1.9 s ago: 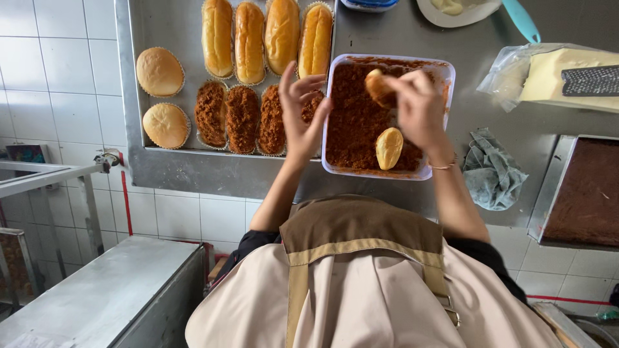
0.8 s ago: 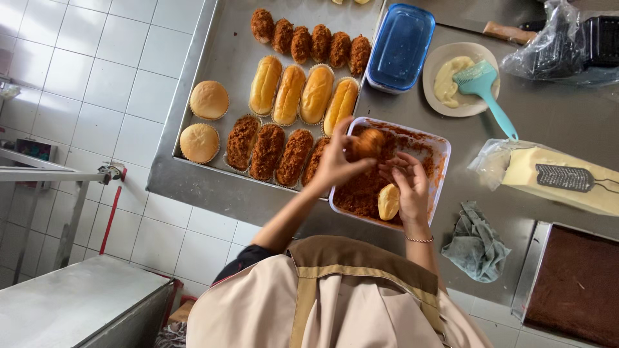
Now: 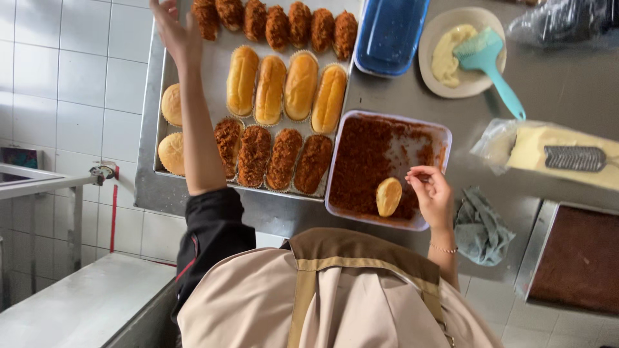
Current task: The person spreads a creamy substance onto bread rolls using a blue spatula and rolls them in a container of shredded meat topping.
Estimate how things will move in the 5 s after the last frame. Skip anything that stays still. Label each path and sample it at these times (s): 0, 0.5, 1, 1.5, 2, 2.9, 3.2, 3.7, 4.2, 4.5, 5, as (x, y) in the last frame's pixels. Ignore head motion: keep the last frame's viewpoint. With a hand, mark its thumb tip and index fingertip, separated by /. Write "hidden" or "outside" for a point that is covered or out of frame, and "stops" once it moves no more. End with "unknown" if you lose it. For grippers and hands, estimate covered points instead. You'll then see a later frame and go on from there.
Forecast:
small oval bread roll: (389, 196) (384, 199) (363, 186) (354, 189) (357, 191) (365, 184) (365, 184) (361, 181) (366, 188) stops
left hand: (199, 13)/outside (364, 182)/(368, 168) (353, 181)/(354, 168) (346, 178)/(345, 163) (343, 177)/(341, 161) (348, 175)/(342, 156) stops
right hand: (417, 176)/(418, 168) (397, 208)/(389, 205) (365, 187)/(373, 187) (357, 197)/(360, 195) (367, 190)/(368, 186) (398, 187)/(390, 174) (366, 180)/(367, 170) (366, 188)/(357, 185) (387, 211)/(381, 186) (380, 220)/(393, 192) (369, 206)/(383, 189)

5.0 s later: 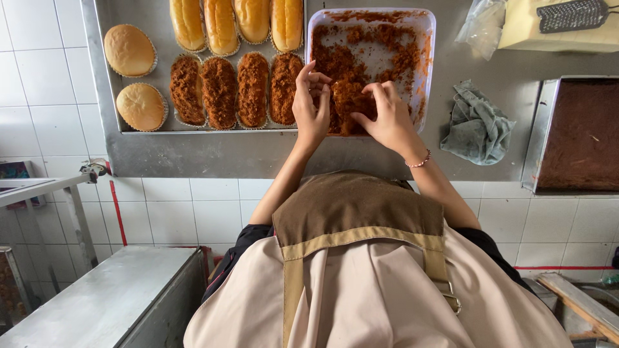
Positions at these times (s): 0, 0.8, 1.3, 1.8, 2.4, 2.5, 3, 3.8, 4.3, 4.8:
small oval bread roll: (349, 101) (346, 100) (351, 95) (361, 86) (337, 87) (337, 84) (341, 72) (348, 71) (353, 70) (380, 81)
left hand: (323, 88)/(312, 63) (326, 88)/(314, 63) (324, 89)/(313, 64) (324, 88)/(312, 63) (323, 88)/(311, 64) (322, 87)/(309, 63) (321, 88)/(308, 64) (308, 87)/(291, 65) (304, 94)/(287, 71) (315, 96)/(302, 71)
right hand: (355, 119)/(366, 95) (337, 106)/(336, 93) (348, 94)/(359, 74) (358, 98)/(372, 83) (338, 98)/(337, 85) (338, 102)/(334, 88) (344, 83)/(343, 71) (334, 93)/(338, 92) (358, 82)/(361, 79) (389, 86)/(391, 85)

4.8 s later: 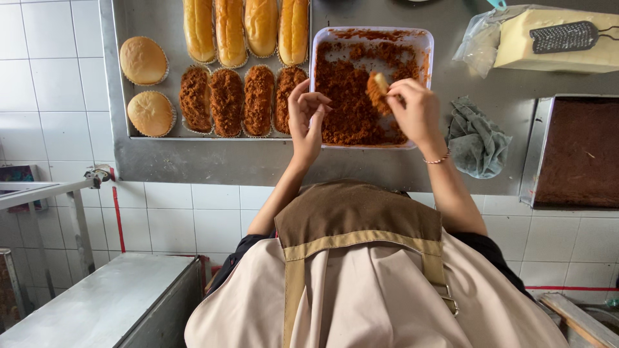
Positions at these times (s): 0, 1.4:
small oval bread roll: (379, 93) outside
left hand: (318, 104)/(306, 80) outside
right hand: (387, 97)/(390, 96) (435, 86)/(439, 62)

